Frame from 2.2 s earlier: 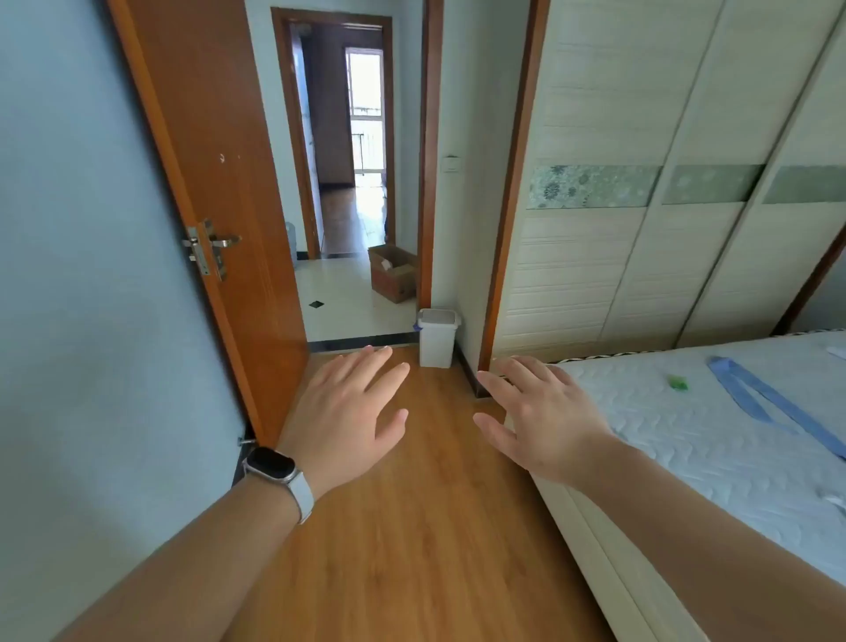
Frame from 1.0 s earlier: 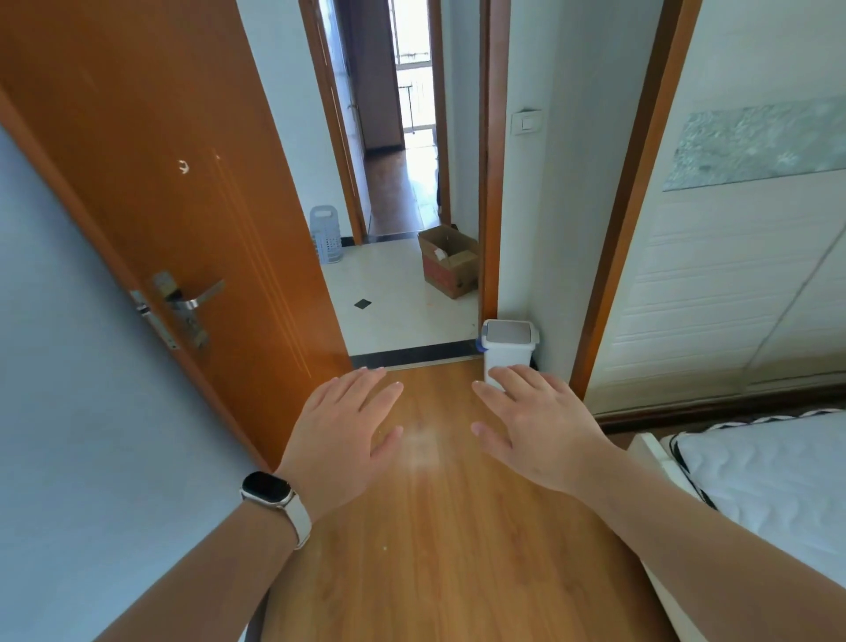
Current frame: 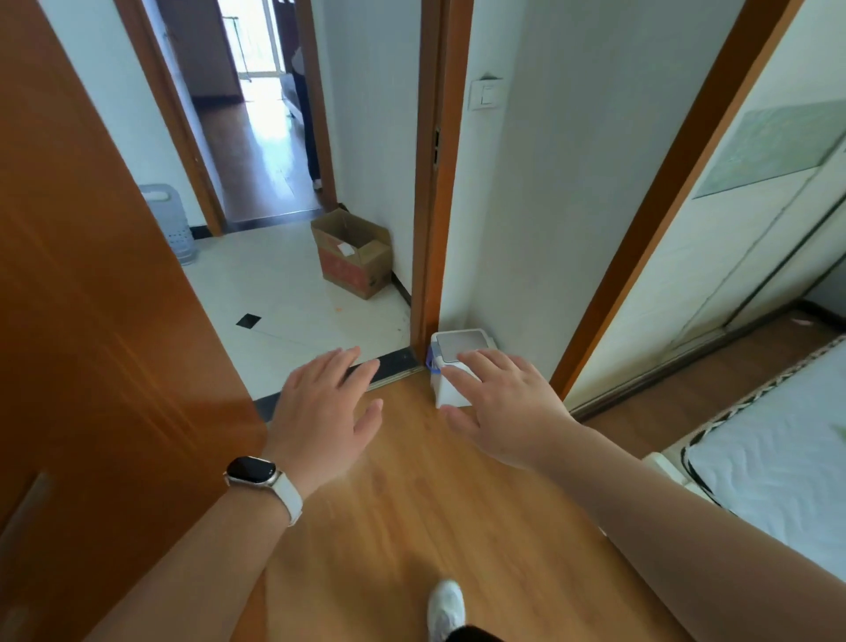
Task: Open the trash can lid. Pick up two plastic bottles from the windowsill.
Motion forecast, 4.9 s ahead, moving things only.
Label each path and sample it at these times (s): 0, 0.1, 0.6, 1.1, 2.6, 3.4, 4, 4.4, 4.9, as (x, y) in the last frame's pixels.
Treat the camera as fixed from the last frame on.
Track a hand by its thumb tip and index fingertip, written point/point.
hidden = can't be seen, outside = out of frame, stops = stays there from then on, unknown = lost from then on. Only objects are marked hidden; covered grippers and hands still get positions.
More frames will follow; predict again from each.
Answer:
left hand: (376, 402)/(372, 366) (376, 387)/(372, 354) (391, 281)/(394, 261) (409, 244)/(418, 235) (433, 330)/(447, 326) (418, 357)/(436, 355) (430, 344)/(447, 341) (458, 310)/(475, 305) (472, 254)/(487, 257)
right hand: (440, 404)/(439, 366) (436, 383)/(436, 349) (434, 270)/(439, 260) (441, 237)/(453, 243) (460, 320)/(469, 323) (455, 344)/(464, 347) (472, 327)/(479, 330) (481, 307)/(492, 309) (485, 255)/(500, 261)

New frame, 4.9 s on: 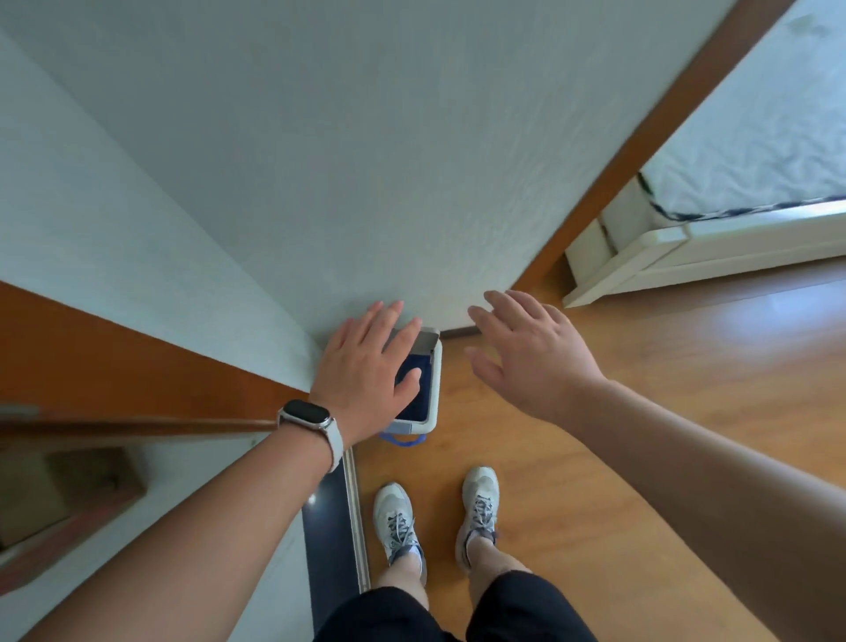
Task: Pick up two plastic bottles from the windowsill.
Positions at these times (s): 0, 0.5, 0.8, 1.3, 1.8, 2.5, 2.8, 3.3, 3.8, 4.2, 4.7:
left hand: (413, 368)/(408, 325) (667, 334)/(669, 258) outside outside outside outside outside outside outside outside outside
right hand: (472, 351)/(479, 316) (794, 350)/(791, 267) outside outside outside outside outside outside outside outside outside

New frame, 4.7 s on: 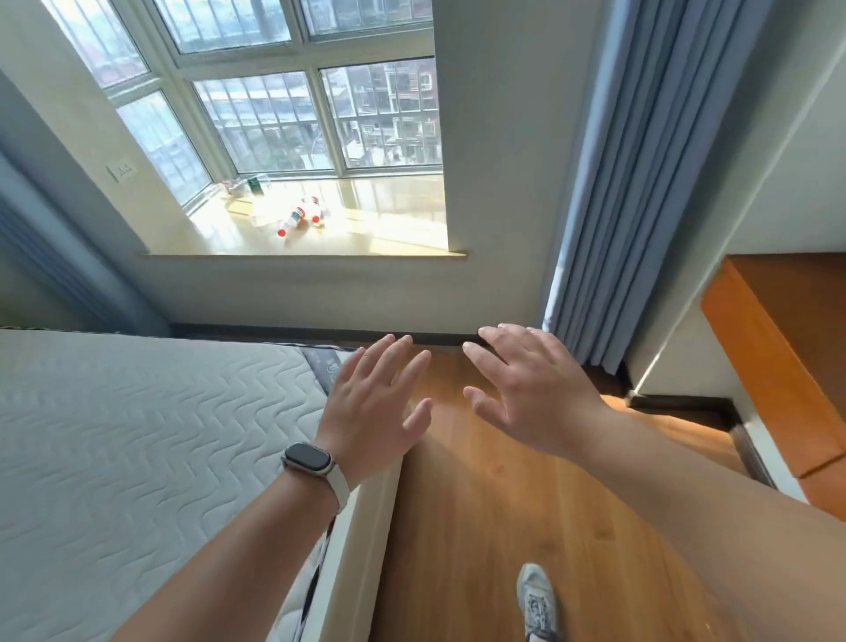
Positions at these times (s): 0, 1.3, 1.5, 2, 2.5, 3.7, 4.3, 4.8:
left hand: (424, 401)/(419, 359) (334, 197)/(327, 184) (318, 191)/(310, 180) (328, 160)/(318, 148) (308, 160)/(296, 149) (179, 167)/(170, 158) (184, 143)/(183, 138) (216, 153)/(222, 147)
right hand: (472, 390)/(477, 352) (359, 173)/(361, 161) (341, 162)/(343, 157) (346, 139)/(341, 138) (322, 139)/(319, 141) (190, 153)/(192, 153) (195, 136)/(202, 138) (223, 144)/(239, 151)

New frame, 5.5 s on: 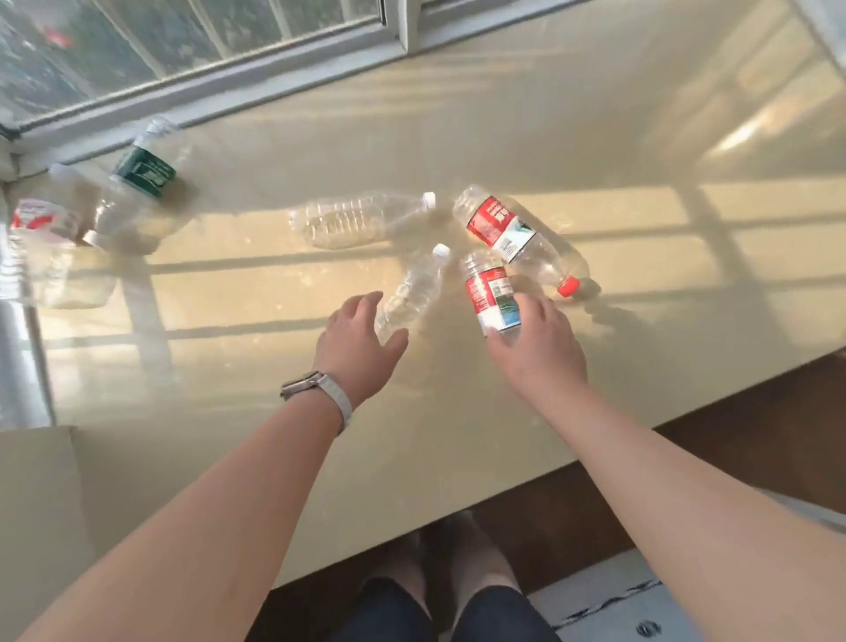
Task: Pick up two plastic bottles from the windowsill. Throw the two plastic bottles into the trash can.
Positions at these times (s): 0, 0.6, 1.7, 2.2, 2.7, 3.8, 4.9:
clear plastic bottle with white cap: (412, 291) (415, 291) outside hidden hidden outside outside
red-label plastic bottle with red cap: (496, 304) (495, 300) outside outside outside outside outside
left hand: (402, 329)/(377, 292) (418, 321)/(386, 289) outside unknown
right hand: (493, 328)/(517, 302) (487, 328)/(519, 301) outside unknown

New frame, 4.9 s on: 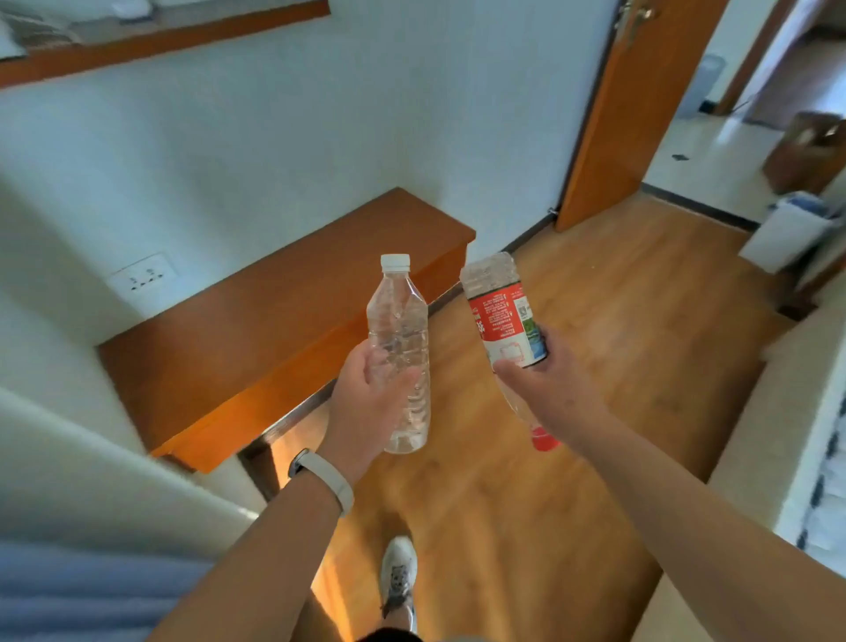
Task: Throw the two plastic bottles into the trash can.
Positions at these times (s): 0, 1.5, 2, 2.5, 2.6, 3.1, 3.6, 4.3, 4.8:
clear plastic bottle with white cap: (398, 355) (642, 127) (638, 89) (653, 72) (660, 69) (720, 53) (760, 51) (809, 51) outside
red-label plastic bottle with red cap: (509, 338) (704, 148) (697, 98) (704, 76) (706, 72) (766, 59) (804, 62) outside outside
left hand: (416, 365)/(392, 339) (648, 138)/(641, 132) (645, 91)/(637, 92) (659, 71)/(648, 75) (666, 68)/(655, 72) (730, 49)/(714, 57) (765, 50)/(757, 53) (811, 49)/(808, 53) outside
right hand: (494, 359)/(517, 329) (687, 152)/(711, 147) (683, 99)/(708, 97) (693, 78)/(713, 74) (696, 76)/(716, 70) (757, 56)/(773, 61) (795, 57)/(815, 65) outside outside

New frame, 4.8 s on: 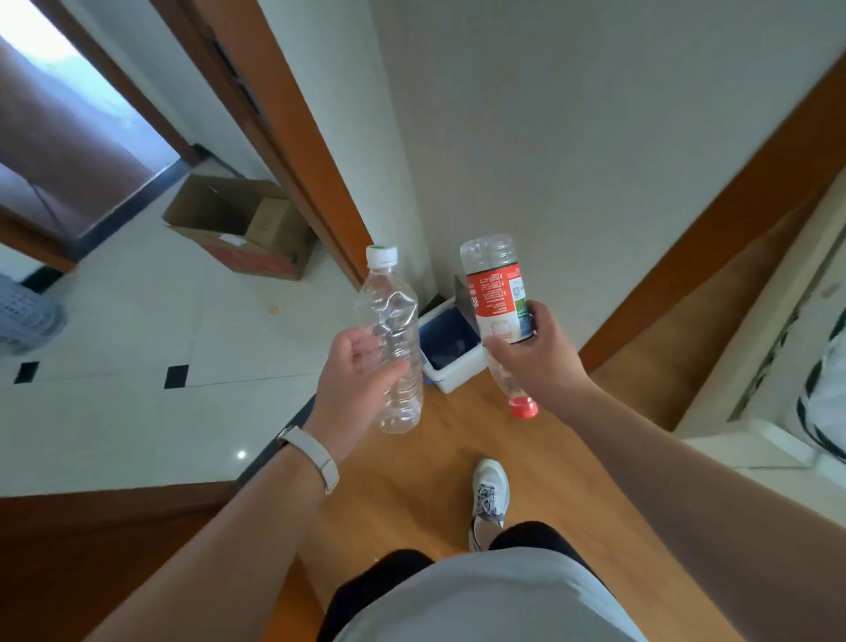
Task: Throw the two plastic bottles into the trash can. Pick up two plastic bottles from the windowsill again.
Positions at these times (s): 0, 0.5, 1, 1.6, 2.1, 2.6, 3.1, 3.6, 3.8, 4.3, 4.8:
clear plastic bottle with white cap: (390, 340) (410, 273) (398, 256) (437, 319) hidden hidden hidden hidden hidden hidden hidden
red-label plastic bottle with red cap: (500, 316) (501, 279) (452, 273) (462, 322) hidden hidden hidden hidden hidden hidden hidden
left hand: (409, 361)/(377, 328) (420, 291)/(401, 265) (399, 271)/(393, 256) (436, 336)/(432, 320) (431, 317)/(436, 302) (427, 256)/(442, 243) (506, 244)/(542, 218) outside outside unknown
right hand: (484, 334)/(514, 304) (482, 291)/(517, 274) (431, 283)/(463, 273) (448, 332)/(468, 323) (454, 331)/(473, 324) (448, 269)/(476, 262) (545, 274)/(610, 258) outside unknown

